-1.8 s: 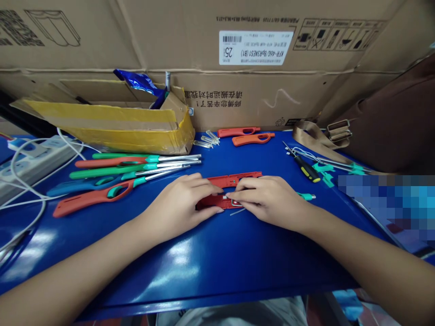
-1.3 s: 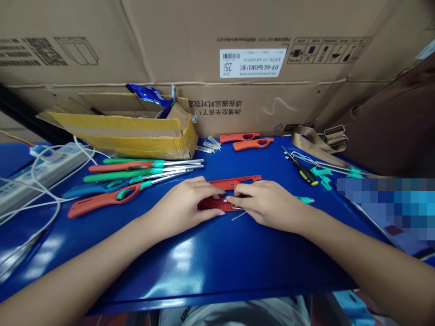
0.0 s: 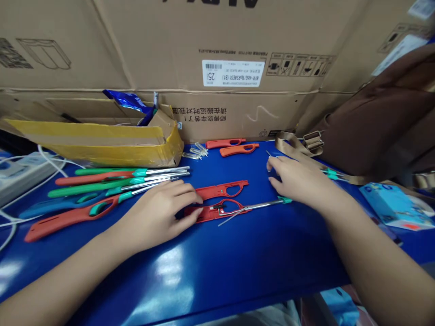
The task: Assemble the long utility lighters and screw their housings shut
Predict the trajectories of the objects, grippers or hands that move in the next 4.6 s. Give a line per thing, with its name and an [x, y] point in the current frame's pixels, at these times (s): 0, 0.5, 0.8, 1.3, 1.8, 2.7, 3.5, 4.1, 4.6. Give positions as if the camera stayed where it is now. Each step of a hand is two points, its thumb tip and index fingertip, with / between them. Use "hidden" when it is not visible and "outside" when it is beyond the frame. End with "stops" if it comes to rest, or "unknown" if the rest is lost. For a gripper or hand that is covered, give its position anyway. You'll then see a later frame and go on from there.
green plastic trigger: hidden hidden hidden hidden hidden [299, 167] [233, 178] [233, 178] [235, 176]
green plastic trigger: hidden hidden hidden hidden [302, 175] [247, 185] stops
green plastic trigger: hidden hidden hidden hidden hidden hidden [317, 195] [248, 176] [248, 176]
left hand: [200, 208]/[202, 207] [207, 218]/[211, 211] [207, 216]/[211, 212] [206, 217]/[210, 213] [206, 216]/[210, 214] [206, 217]/[211, 215] [206, 217]/[209, 216] [206, 217]/[213, 214] [210, 220]/[213, 217]
right hand: [274, 177]/[271, 173] [304, 166]/[299, 163] [296, 159]/[302, 162] [301, 175]/[296, 173] [303, 186]/[303, 181] [304, 177]/[296, 174] [314, 189]/[301, 182] [261, 172]/[256, 166] [237, 178]/[239, 177]

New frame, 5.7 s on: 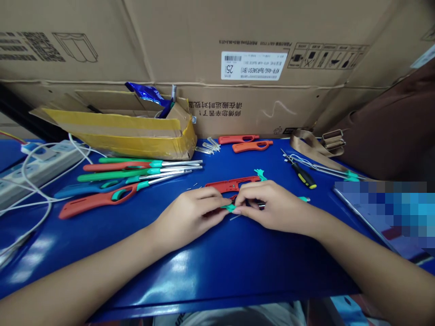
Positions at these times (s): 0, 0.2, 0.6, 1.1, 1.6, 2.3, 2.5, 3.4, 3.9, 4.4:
open red lighter body with metal barrel: [232, 201] [229, 207] [229, 208] [227, 210] [226, 213] [226, 214] [225, 214] [225, 213] [225, 213] [229, 214]
green plastic trigger: [230, 207] [238, 198] [238, 202] [237, 207] stops
left hand: [227, 211]/[234, 206] [226, 211]/[232, 199] [223, 214]/[228, 205] [222, 217]/[231, 207] [223, 221]/[229, 211] [223, 220]/[230, 211] [223, 220]/[229, 211] [224, 220]/[227, 211] [224, 220]/[227, 209] [224, 217]/[231, 209]
right hand: [236, 208]/[239, 211] [247, 201]/[246, 204] [249, 202]/[249, 208] [247, 208]/[251, 214] [244, 208]/[248, 215] [248, 211]/[249, 221] [252, 209]/[251, 220] [258, 208]/[248, 220] [252, 208]/[247, 219] [251, 209]/[247, 218]

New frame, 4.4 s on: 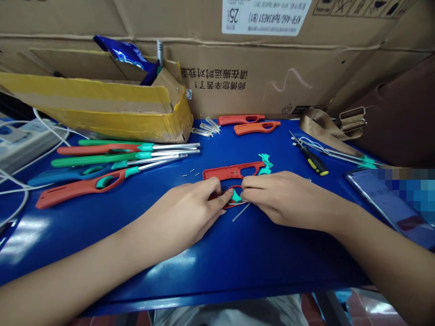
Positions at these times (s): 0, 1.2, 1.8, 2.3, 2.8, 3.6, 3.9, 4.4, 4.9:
left hand: [224, 207]/[231, 197] [222, 206]/[232, 195] [222, 206]/[232, 195] [222, 205]/[234, 193] [223, 206]/[229, 207] [224, 206]/[237, 208] [225, 208]/[237, 209] [218, 193]/[226, 191] [207, 194]/[201, 189]
right hand: [255, 198]/[250, 207] [246, 199]/[246, 201] [246, 204]/[246, 203] [248, 203]/[247, 207] [248, 201]/[248, 208] [248, 198]/[249, 206] [247, 198]/[248, 205] [243, 207]/[241, 207] [264, 162]/[259, 161]

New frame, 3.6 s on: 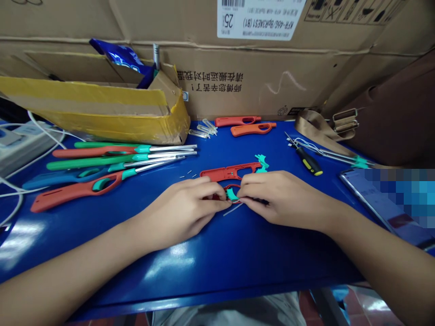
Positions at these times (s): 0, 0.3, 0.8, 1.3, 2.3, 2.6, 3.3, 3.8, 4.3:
open red lighter body with metal barrel: [230, 199] [230, 199] [223, 198] [221, 198] [221, 199] [221, 199] [222, 199] [217, 199] [217, 197]
clear fuel tank with valve: hidden hidden hidden hidden hidden hidden [226, 144] [199, 180] [200, 183]
bunch of clear fuel tanks: [204, 129] [204, 129] [204, 129] [204, 129] [212, 129] [218, 134] [236, 145] [232, 143] [232, 143]
left hand: [220, 207]/[234, 208] [222, 209]/[234, 210] [214, 195]/[223, 192] [204, 196]/[198, 190] [215, 136]/[215, 125] unknown
right hand: [245, 199]/[246, 206] [243, 198]/[245, 206] [240, 207]/[238, 208] [260, 163]/[256, 162] [249, 183]/[236, 182] [251, 180]/[240, 180] [244, 205]/[238, 200] [236, 212]/[230, 214] [233, 201]/[236, 204]

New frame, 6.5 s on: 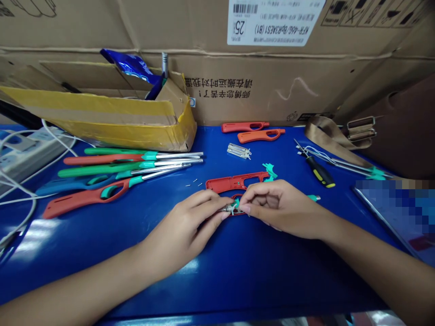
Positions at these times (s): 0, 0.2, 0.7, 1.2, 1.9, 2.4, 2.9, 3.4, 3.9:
clear fuel tank with valve: [227, 208] [227, 209] [227, 209] [227, 210] [225, 212] [218, 210] stops
left hand: [225, 214]/[238, 205] [224, 215]/[239, 205] [227, 216]/[243, 205] [228, 217]/[243, 208] [231, 216]/[246, 208] [228, 215]/[233, 205] [230, 216]/[233, 210] [232, 215]/[233, 211] [229, 213]/[235, 207]

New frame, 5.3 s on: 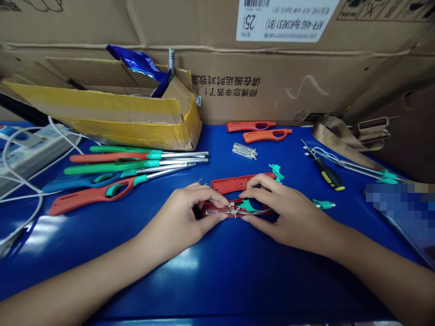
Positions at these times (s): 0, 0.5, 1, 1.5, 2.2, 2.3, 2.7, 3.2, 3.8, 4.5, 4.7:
red lighter housing cover half: [238, 183] [238, 183] [238, 183] [238, 183] [238, 183] [238, 183] [238, 183] [247, 175] [245, 195] [233, 175] [234, 178]
open red lighter body with metal barrel: [241, 210] [241, 207] [236, 201] [238, 201] [240, 200] [241, 200] [242, 198] [242, 199] [241, 204] [241, 199] [241, 199]
clear fuel tank with valve: [219, 211] [221, 207] [217, 204] [218, 202] [223, 204] [226, 205] [222, 199] [223, 201] [224, 200] stops
left hand: [227, 213]/[230, 209] [222, 209]/[229, 203] [221, 205]/[227, 198] [219, 205]/[227, 198] [221, 209]/[236, 201] [221, 211]/[239, 204] [221, 213]/[244, 204] [220, 206]/[234, 191] [218, 205]/[230, 187] [219, 195]/[220, 182] [221, 198]/[221, 183]
right hand: [247, 215]/[239, 203] [248, 210]/[242, 197] [250, 226]/[229, 199] [254, 223]/[234, 203] [260, 202]/[258, 205] [259, 202]/[258, 206] [260, 198]/[258, 203] [270, 179]/[269, 183] [258, 189]/[258, 190] [258, 201]/[257, 205] [258, 201]/[257, 206]

